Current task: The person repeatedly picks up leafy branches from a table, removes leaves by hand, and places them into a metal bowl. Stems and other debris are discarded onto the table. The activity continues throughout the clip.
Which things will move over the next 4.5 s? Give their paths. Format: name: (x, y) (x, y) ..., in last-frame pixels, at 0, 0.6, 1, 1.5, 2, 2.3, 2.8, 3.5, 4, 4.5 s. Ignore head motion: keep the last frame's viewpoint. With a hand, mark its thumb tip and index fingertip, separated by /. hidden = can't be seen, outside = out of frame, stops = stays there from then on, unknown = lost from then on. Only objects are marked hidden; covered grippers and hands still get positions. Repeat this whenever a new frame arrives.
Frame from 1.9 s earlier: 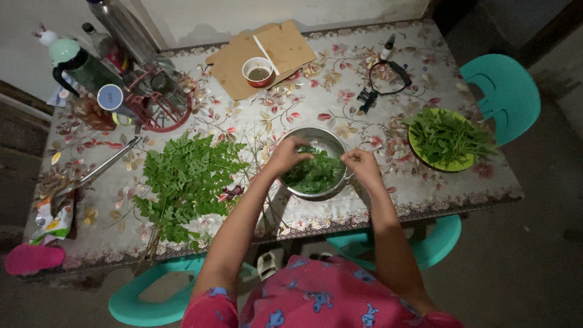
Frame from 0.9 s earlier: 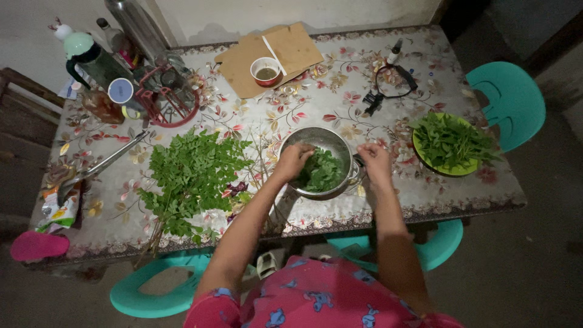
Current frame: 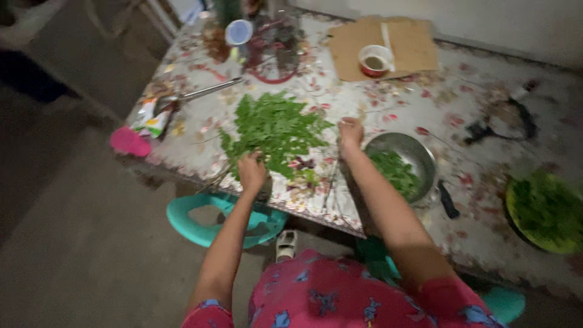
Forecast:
leafy moringa branch: hidden (255, 125) (257, 56) (393, 79) (430, 111) (474, 130) (435, 120) (473, 109) (501, 121) (476, 113)
left hand: (261, 163)/(260, 156) (224, 154)/(222, 153) (253, 139)/(251, 136) (356, 153)/(358, 150) (412, 170)/(408, 170) (405, 158)/(397, 159) (434, 178)/(432, 171) (433, 178)/(428, 178) (410, 156)/(405, 159) (443, 159)/(433, 152)
right hand: (338, 119)/(347, 115) (300, 157)/(314, 142) (301, 155)/(303, 147) (367, 153)/(367, 151) (415, 174)/(414, 174) (460, 193)/(455, 192) (444, 185)/(438, 182) (440, 185)/(432, 186) (465, 197)/(453, 197) (437, 191)/(427, 191)

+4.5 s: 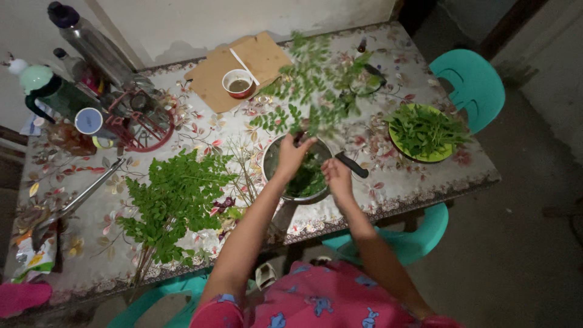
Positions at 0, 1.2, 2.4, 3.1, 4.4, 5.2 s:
leafy moringa branch: (314, 91) (379, 115) (359, 111) (311, 128) (303, 133) (317, 135)
left hand: (314, 139)/(306, 137) (290, 151)/(284, 146) (284, 150)/(280, 146) (315, 152)/(315, 148) (318, 158)/(315, 152) (312, 147)/(308, 145)
right hand: (330, 164)/(324, 168) (372, 153)/(372, 150) (359, 155)/(358, 149) (320, 156)/(324, 155) (326, 156)/(324, 157) (333, 162)/(330, 162)

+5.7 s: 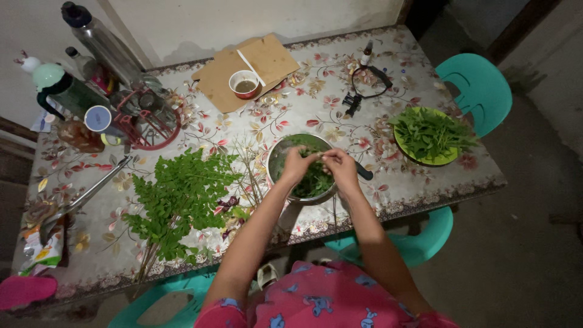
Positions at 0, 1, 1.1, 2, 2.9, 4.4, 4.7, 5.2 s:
leafy moringa branch: (316, 151) (346, 143) (345, 140) (318, 159) (314, 161) (352, 173) (340, 182) (275, 187)
left hand: (319, 156)/(316, 154) (304, 154)/(302, 149) (304, 154)/(301, 148) (317, 162)/(315, 157) (311, 166)/(311, 161) (300, 164)/(297, 156) (295, 166)/(292, 159) (253, 182)/(254, 175)
right hand: (324, 158)/(324, 156) (355, 153)/(353, 151) (356, 152)/(353, 152) (322, 160)/(323, 163) (317, 166)/(318, 168) (352, 151)/(352, 154) (341, 152)/(342, 153) (263, 141)/(262, 143)

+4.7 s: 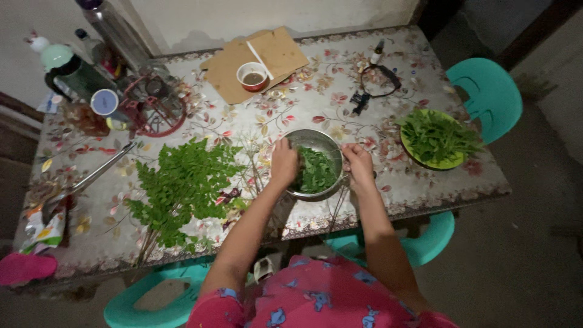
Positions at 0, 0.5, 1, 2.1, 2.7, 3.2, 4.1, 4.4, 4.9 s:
leafy moringa branch: (343, 178) (277, 180) (250, 182) hidden hidden hidden hidden hidden hidden
leafy moringa branch: hidden hidden (170, 183) (121, 129) (247, 92) (274, 90) (322, 76) (310, 87) (307, 87)
left hand: (298, 160)/(295, 153) (255, 173)/(256, 167) (157, 224)/(157, 221) (145, 189)/(147, 185) (256, 142)/(251, 144) (297, 148)/(295, 143) (318, 161)/(313, 154) (319, 153)/(318, 150) (311, 148)/(308, 149)
right hand: (345, 148)/(345, 149) (266, 133)/(265, 136) (229, 118)/(250, 111) (227, 180)/(226, 166) (266, 175)/(264, 163) (305, 158)/(307, 157) (324, 150)/(323, 149) (319, 155)/(320, 150) (325, 155)/(328, 149)

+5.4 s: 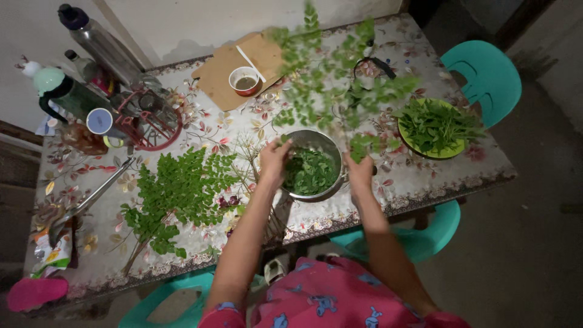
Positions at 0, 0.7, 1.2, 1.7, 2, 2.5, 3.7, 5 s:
leafy moringa branch: (335, 84) (332, 89) (288, 98) (341, 88) (325, 87) (293, 105) (395, 104) (315, 103)
left hand: (293, 143)/(290, 148) (336, 168)/(322, 143) (317, 159)/(311, 152) (299, 154)/(296, 147) (311, 155)/(305, 144) (311, 137)/(308, 136) (302, 160)/(298, 148) (312, 149)/(311, 148)
right hand: (345, 154)/(347, 152) (337, 158)/(338, 149) (326, 156)/(328, 153) (360, 145)/(363, 143) (348, 151)/(351, 149) (327, 159)/(332, 155) (366, 145)/(372, 142) (316, 145)/(314, 149)

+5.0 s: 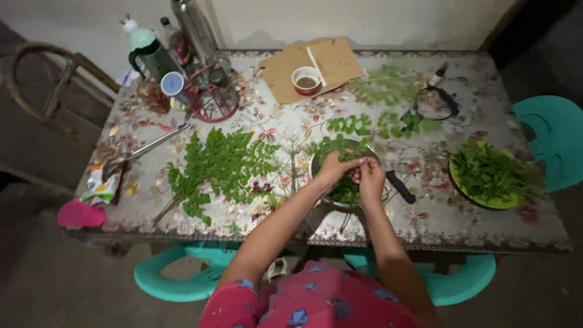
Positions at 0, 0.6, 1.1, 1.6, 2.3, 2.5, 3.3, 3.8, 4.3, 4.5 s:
leafy moringa branch: (375, 118) (363, 108) (422, 118) (395, 121) (385, 135) (402, 134) (360, 147) (400, 138) (377, 132) (360, 141)
left hand: (360, 161)/(359, 160) (316, 142)/(317, 141) (330, 145)/(327, 141) (363, 140)/(364, 142) (361, 158)/(360, 153) (354, 154)/(355, 153) (373, 172)/(364, 156) (342, 155)/(340, 153) (362, 149)/(359, 145) (363, 150)/(361, 153)
right hand: (363, 159)/(360, 162) (359, 159)/(358, 162) (400, 165)/(395, 168) (384, 171)/(376, 171) (384, 162)/(387, 162) (392, 160)/(392, 160) (378, 170)/(378, 163) (414, 170)/(414, 161) (382, 167)/(378, 167) (366, 174)/(362, 172)

